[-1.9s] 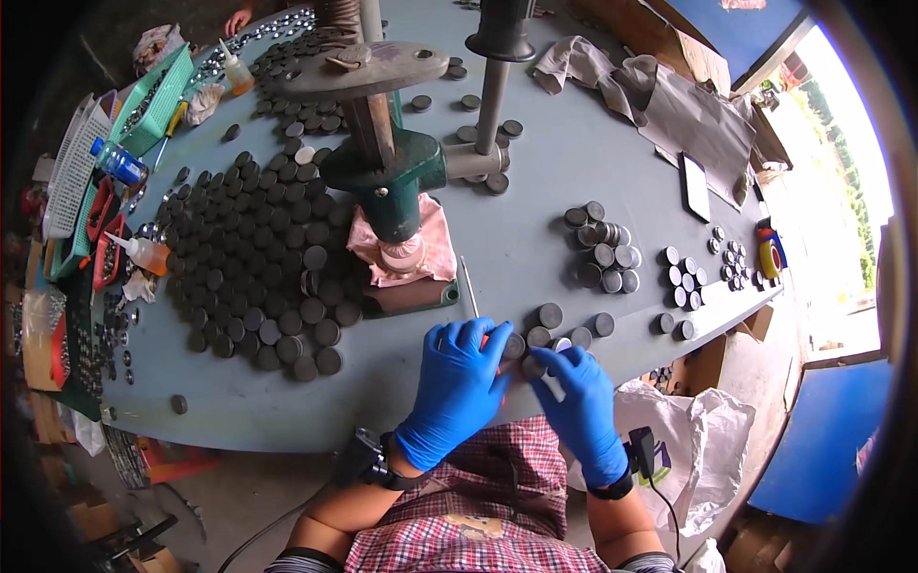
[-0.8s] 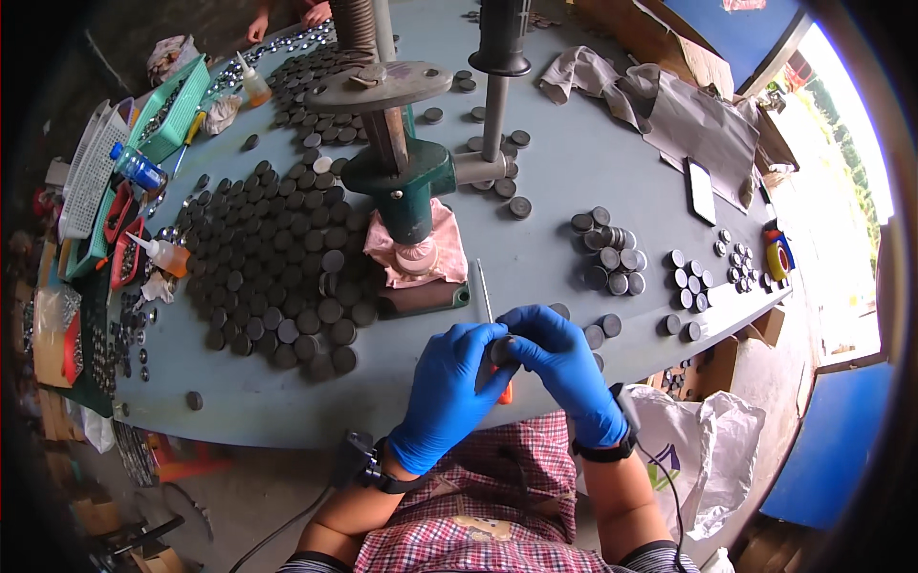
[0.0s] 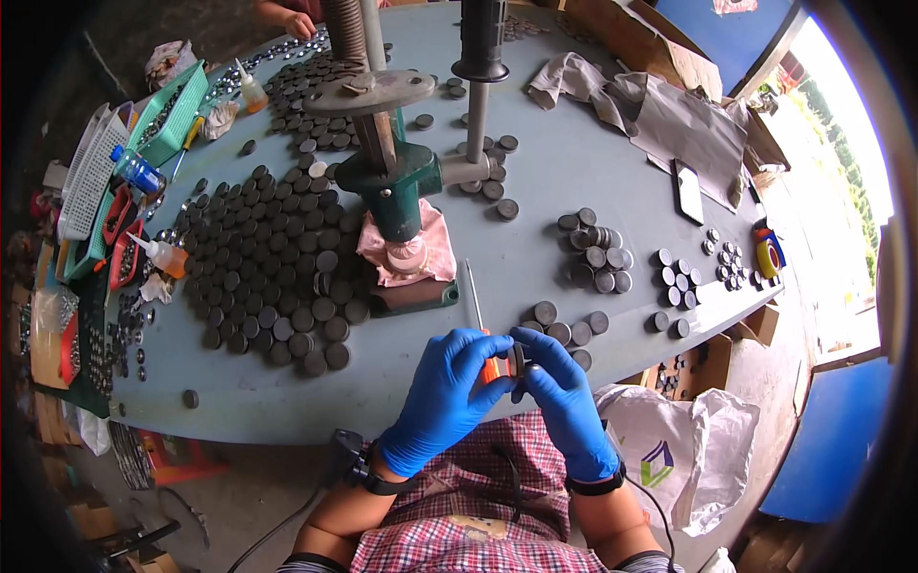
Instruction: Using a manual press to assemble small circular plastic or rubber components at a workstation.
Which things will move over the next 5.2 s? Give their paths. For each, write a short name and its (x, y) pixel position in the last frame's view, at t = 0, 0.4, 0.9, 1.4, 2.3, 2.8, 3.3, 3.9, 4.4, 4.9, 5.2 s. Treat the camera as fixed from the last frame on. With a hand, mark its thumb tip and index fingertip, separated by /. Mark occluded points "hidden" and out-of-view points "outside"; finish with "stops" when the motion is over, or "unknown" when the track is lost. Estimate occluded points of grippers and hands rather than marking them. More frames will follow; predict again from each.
dark round disc: (516, 360) (518, 296) (517, 228) stops
dark round disc: (545, 312) (545, 312) (541, 307) (511, 351) (537, 223) stops
dark round disc: (529, 328) (529, 328) (529, 328) (529, 328) (529, 336) (519, 359) (508, 345) (512, 387) (533, 434) (537, 388) (515, 372)
left hand: (501, 379)/(503, 339) (483, 357)/(489, 325) (506, 366)/(510, 332) (504, 375)/(500, 332) (486, 359)/(484, 317) (508, 381)/(509, 339) (497, 368)/(498, 329) (505, 398)/(505, 365) (529, 440)/(534, 415) (524, 409)/(532, 365) (504, 394)/(512, 345)
right hand: (520, 374)/(512, 349) (535, 264)/(533, 247) (538, 317)/(533, 290) (543, 402)/(522, 399) (528, 341)/(522, 314) (553, 367)/(528, 378) (534, 353)/(517, 374) (509, 402)/(523, 373) (525, 444)/(538, 419) (547, 384)/(525, 367) (533, 423)/(516, 420)

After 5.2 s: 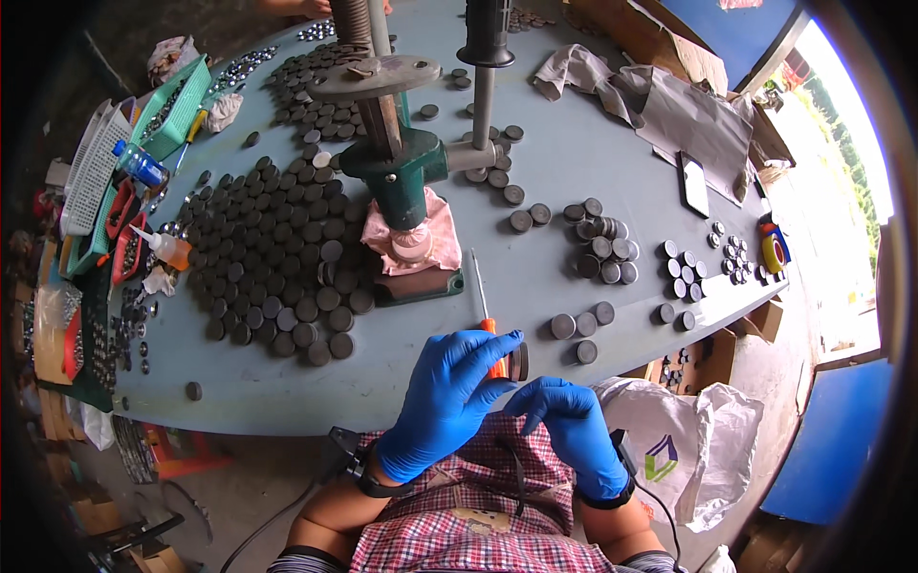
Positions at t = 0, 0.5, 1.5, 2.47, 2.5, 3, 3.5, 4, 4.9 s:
dark round disc: (518, 362) (535, 262) (527, 239) stops
dark round disc: (562, 327) (554, 341) (532, 374) (517, 358) (514, 358) (413, 253) (408, 253) (413, 251) (494, 342)
press lever with black grip: (488, 29) (488, 29) (488, 29) (488, 29) (488, 29) (495, 4) (554, 122) (569, 138) (488, 21)
left hand: (507, 384)/(515, 335) (506, 366)/(510, 318) (516, 394)/(524, 348) (505, 380)/(516, 335) (501, 375)/(511, 332) (424, 251)/(404, 241) (427, 253)/(402, 239) (428, 256)/(403, 239) (483, 366)/(480, 327)
right hand: (536, 415)/(518, 411) (528, 281)/(539, 263) (541, 368)/(531, 337) (527, 357)/(514, 342) (523, 355)/(512, 339) outside (680, 32)/(576, 112) (665, 62)/(555, 130) (503, 335)/(479, 325)

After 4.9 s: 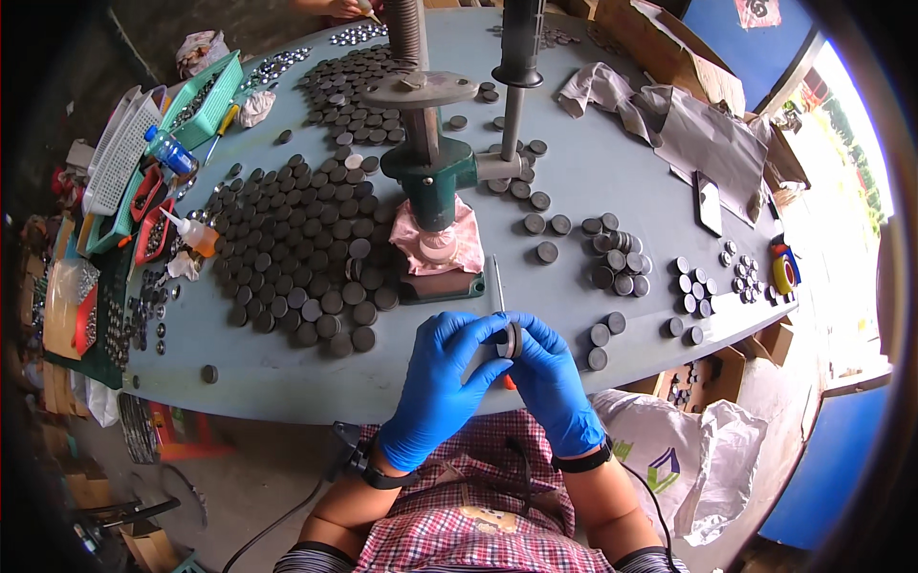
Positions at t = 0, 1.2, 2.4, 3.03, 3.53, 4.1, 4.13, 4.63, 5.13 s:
dark round disc: (511, 341) (460, 305) (527, 238) stops
dark round disc: (598, 335) (598, 335) (586, 329) (535, 363) (540, 325) (547, 253) stops
dark round disc: (615, 322) (615, 322) (615, 322) (615, 322) (615, 322) (597, 326) (588, 334) (542, 358) (555, 288)
left hand: (499, 362)/(499, 324) (431, 311)/(475, 308) (519, 376)/(529, 347) (526, 387)/(526, 344) (516, 369)/(514, 326) (537, 378)/(548, 338) (540, 378)/(551, 337) (531, 379)/(529, 341) (529, 365)/(525, 315)
right hand: (520, 334)/(498, 324) (514, 387)/(495, 380) (574, 338)/(582, 317) (555, 374)/(535, 408) (524, 340)/(537, 317) (599, 340)/(606, 314) (590, 344)/(597, 317) (572, 372)/(545, 418) (549, 299)/(566, 277)

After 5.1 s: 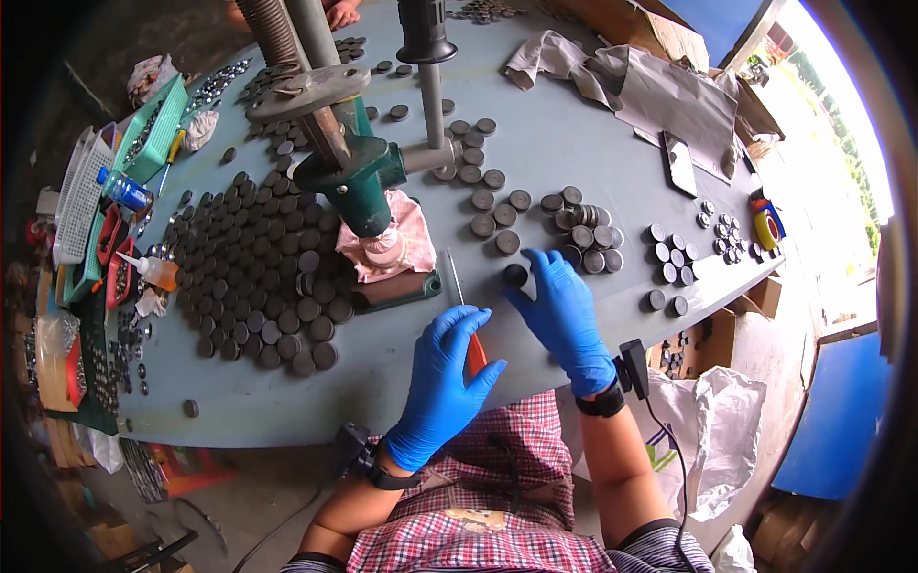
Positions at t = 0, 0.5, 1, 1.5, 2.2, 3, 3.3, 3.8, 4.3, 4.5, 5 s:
dark round disc: (563, 356) (559, 364) (526, 376) (520, 372) (375, 262) (375, 258) (375, 253) (369, 282) (452, 353) (456, 360) (445, 349)
press lever with black grip: (423, 27) (423, 27) (423, 27) (423, 27) (423, 27) (438, 142) (456, 160) outside stops
left hand: (496, 362)/(483, 312) (523, 388)/(529, 349) (514, 394)/(515, 356) (509, 388)/(505, 349) (393, 270)/(373, 254) (400, 246)/(377, 242) (402, 248)/(378, 241) (399, 287)/(371, 269) (446, 373)/(437, 331) (449, 377)/(441, 335) (445, 368)/(438, 328)
right hand: (511, 288)/(527, 262) (549, 382)/(558, 347) (556, 386)/(533, 418) (536, 368)/(515, 365) (525, 71)/(520, 28) (634, 37)/(541, 137) (653, 78)/(551, 173) (477, 21)/(460, 2) (473, 331)/(447, 325) (476, 340)/(453, 333) (502, 411)/(489, 414)

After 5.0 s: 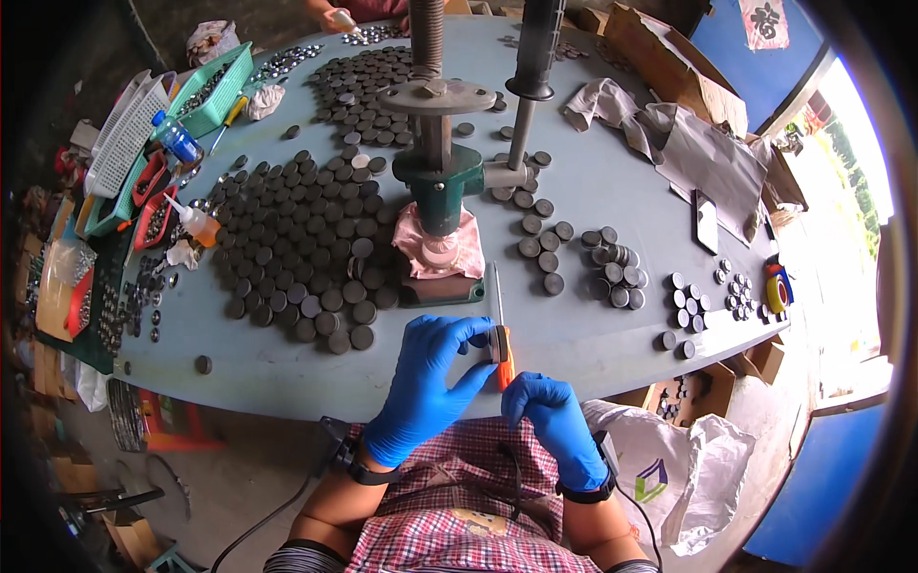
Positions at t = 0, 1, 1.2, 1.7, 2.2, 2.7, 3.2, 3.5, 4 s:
dark round disc: (498, 344) (528, 344) (548, 314) hidden hidden hidden hidden hidden hidden
handful of dark round discs: (612, 261) (612, 261) (612, 261) (606, 261) (600, 261) (593, 262) (546, 278) (520, 269) (526, 281)
left hand: (484, 366)/(489, 327) (520, 368)/(518, 333) (503, 338)/(501, 299) (491, 335)/(493, 305) (492, 344)/(497, 324) (510, 359)/(519, 341) (504, 361)/(515, 343) (491, 354)/(502, 334) (495, 348)/(503, 321)
right hand: (521, 419)/(511, 418) (526, 355)/(535, 326) (530, 328)/(560, 292) (494, 189)/(519, 154) (498, 118)/(504, 112) (562, 282)/(586, 245) (506, 287)/(524, 246) (481, 321)/(483, 275) (534, 289)/(530, 273)

